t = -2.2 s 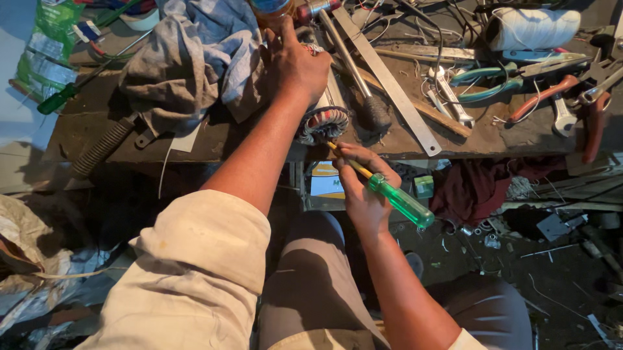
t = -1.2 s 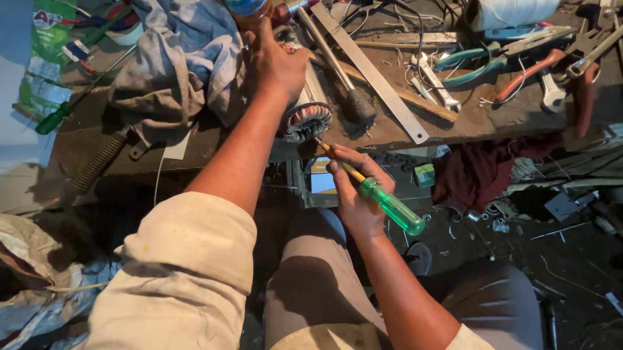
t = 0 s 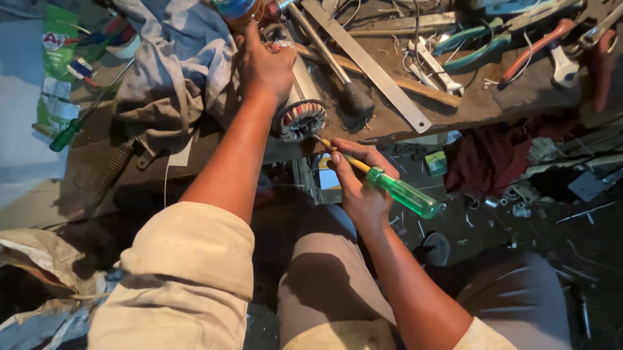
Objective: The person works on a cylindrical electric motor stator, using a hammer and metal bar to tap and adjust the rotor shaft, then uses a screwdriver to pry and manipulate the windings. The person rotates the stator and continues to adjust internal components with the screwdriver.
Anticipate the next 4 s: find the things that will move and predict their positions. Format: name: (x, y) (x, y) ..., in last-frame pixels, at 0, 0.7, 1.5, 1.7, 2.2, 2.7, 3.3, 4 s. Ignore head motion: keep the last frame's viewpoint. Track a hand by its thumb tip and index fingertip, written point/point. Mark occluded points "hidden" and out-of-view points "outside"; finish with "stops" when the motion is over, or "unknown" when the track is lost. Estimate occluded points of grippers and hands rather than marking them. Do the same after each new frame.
green-handled screwdriver with yellow shaft: (371, 172) (351, 175) (319, 192) (304, 195) (377, 238) (399, 237) (375, 243) (379, 233)
left hand: (288, 46)/(247, 10) (287, 56)/(248, 25) (285, 53)/(246, 22) (286, 50)/(246, 19) (288, 51)/(250, 20) (276, 58)/(246, 31) (287, 54)/(249, 22) (313, 41)/(253, 4)
right hand: (334, 153)/(337, 142) (320, 156)/(325, 149) (305, 172)/(301, 157) (304, 180)/(298, 166) (351, 219)/(356, 198) (372, 242)/(376, 226) (382, 252)/(364, 216) (375, 239)/(368, 209)

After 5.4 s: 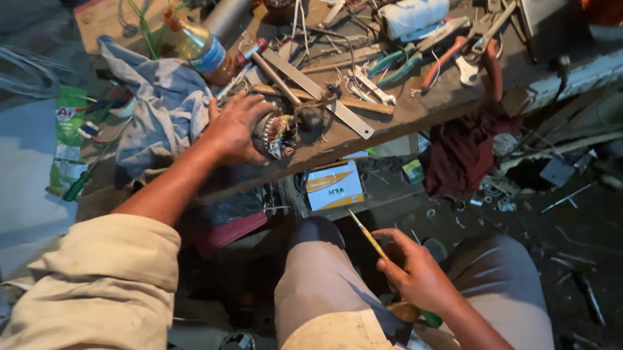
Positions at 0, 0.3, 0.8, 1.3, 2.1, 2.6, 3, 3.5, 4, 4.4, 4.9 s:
cylindrical motor stator: (261, 128) (262, 130) (259, 134) (260, 135) (259, 136) (257, 135) (257, 135) (254, 133) (253, 136) (246, 128) (256, 124)
green-handled screwdriver with yellow shaft: (388, 262) (370, 229) (333, 169) (330, 165) (327, 165) (325, 163) (327, 164) (323, 162) (324, 167) (377, 224) (373, 251)
left hand: (261, 166)/(273, 107) (260, 166)/(273, 109) (262, 167)/(272, 113) (261, 167)/(272, 113) (261, 167)/(272, 112) (257, 168)/(269, 113) (258, 169)/(268, 113) (256, 169)/(266, 112) (256, 167)/(265, 110) (270, 118)/(227, 95) (258, 93)/(223, 97)
right hand: (378, 262)/(371, 239) (367, 235)/(350, 205) (331, 172)/(305, 153) (328, 170)/(302, 150) (323, 166)/(300, 149) (322, 164)/(313, 161) (327, 164)/(298, 151) (317, 163)/(297, 153) (321, 168)/(294, 148) (372, 229)/(353, 202) (379, 262)/(350, 229)

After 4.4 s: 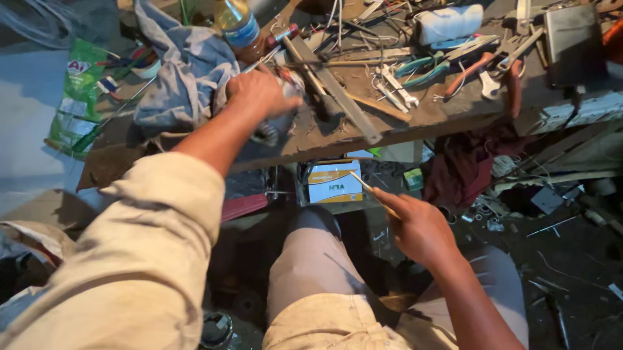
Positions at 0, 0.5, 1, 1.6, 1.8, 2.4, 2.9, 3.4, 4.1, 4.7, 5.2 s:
cylindrical motor stator: (274, 109) (282, 108) (282, 106) (280, 108) (280, 109) (281, 108) (276, 108) (278, 114) (283, 110) (286, 108) (288, 106)
green-handled screwdriver with yellow shaft: (396, 216) (386, 242) (396, 249) (395, 250) (395, 250) (396, 251) (400, 246) (401, 248) (396, 246) stops
left hand: (300, 102)/(259, 74) (290, 76)/(253, 76) (293, 80)/(259, 81) (287, 80)/(239, 73) (289, 81)/(258, 85) (290, 81)/(238, 68) (293, 113)/(254, 49) (271, 107)/(296, 95) (271, 106)/(299, 89) (276, 101)/(303, 89) (277, 103)/(304, 90)
right hand: (390, 220)/(375, 191) (391, 254)/(367, 219) (399, 258)/(375, 227) (393, 257)/(373, 229) (394, 257)/(373, 231) (392, 254)/(373, 229) (397, 252)/(380, 225) stops

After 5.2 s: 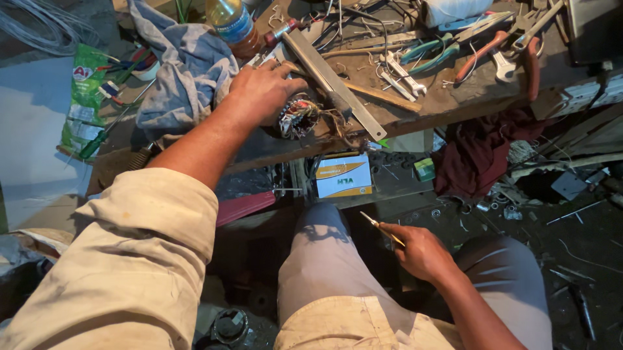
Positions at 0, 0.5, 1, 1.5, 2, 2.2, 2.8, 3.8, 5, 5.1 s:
green-handled screwdriver with yellow shaft: (404, 246) (371, 213) (344, 165) (331, 160) (339, 168) (342, 172) (339, 169) (324, 159) (354, 195) (389, 236)
left hand: (276, 101)/(304, 87) (280, 96)/(306, 85) (281, 100)/(304, 87) (280, 99)/(303, 87) (278, 102)/(300, 90) (277, 103)/(299, 89) (273, 105)/(299, 90) (274, 102)/(298, 89) (271, 100)/(296, 86) (266, 109)/(295, 87)
right hand: (402, 251)/(382, 223) (373, 224)/(352, 194) (339, 163)/(320, 139) (327, 154)/(312, 137) (335, 169)/(319, 147) (340, 177)/(323, 152) (336, 169)/(319, 144) (310, 146)/(311, 145) (361, 209)/(336, 177) (387, 242)/(368, 211)

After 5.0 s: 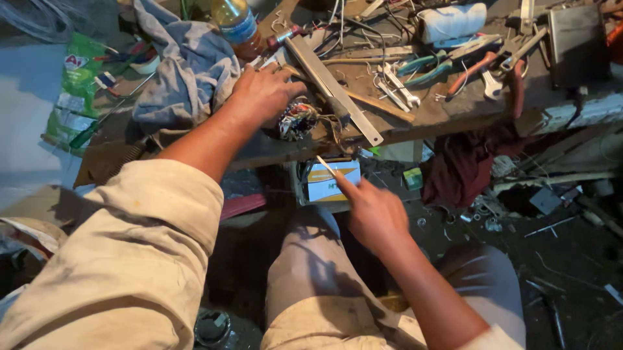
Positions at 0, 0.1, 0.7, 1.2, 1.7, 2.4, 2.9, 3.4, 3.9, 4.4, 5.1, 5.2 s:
cylindrical motor stator: (287, 107) (285, 113) (275, 129) (280, 124) (281, 120) (279, 120) (282, 118) (279, 120) (280, 120) (286, 121) (255, 141) (255, 141)
green-handled screwdriver with yellow shaft: (355, 196) (387, 237) (411, 262) (412, 260) (409, 256) (328, 189) (323, 187) (320, 187) (364, 236) (419, 250) (434, 235) (435, 239)
left hand: (279, 103)/(303, 90) (273, 111)/(302, 92) (301, 122)/(266, 102) (301, 96)/(262, 89) (302, 88)/(267, 90) (304, 90)/(271, 93) (305, 88)/(272, 90) (304, 89)/(271, 92) (304, 89)/(275, 89) (296, 82)/(267, 90) (426, 289)/(423, 274) (429, 289)/(429, 282)
right hand: (362, 210)/(339, 179) (385, 243)/(368, 213) (411, 273)/(393, 240) (409, 266)/(392, 237) (403, 262)/(385, 227) (320, 188)/(305, 159) (314, 186)/(303, 157) (307, 185)/(304, 157) (359, 241)/(346, 210) (413, 248)/(418, 231) (431, 234)/(435, 222) (430, 236)/(436, 226)

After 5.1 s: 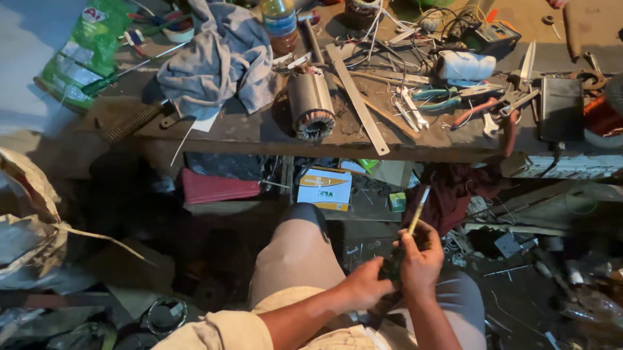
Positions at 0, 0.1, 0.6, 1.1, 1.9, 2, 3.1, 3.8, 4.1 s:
green-handled screwdriver with yellow shaft: (406, 239) (407, 243) (376, 121) (363, 57) stops
left hand: (395, 281)/(392, 270) (397, 281)/(397, 277) (376, 151)/(366, 153) (369, 195)/(391, 200) (385, 217)/(396, 188) (355, 195)/(366, 170) (330, 127)/(326, 108) (317, 64)/(299, 40) (307, 68)/(302, 48)
right hand: (407, 234)/(412, 225) (407, 234)/(413, 227) (378, 245)/(381, 234) (356, 252)/(377, 211) (413, 191)/(409, 149) (368, 227)/(368, 179) (362, 270)/(348, 231) (371, 247)/(375, 242) (360, 188)/(360, 181)

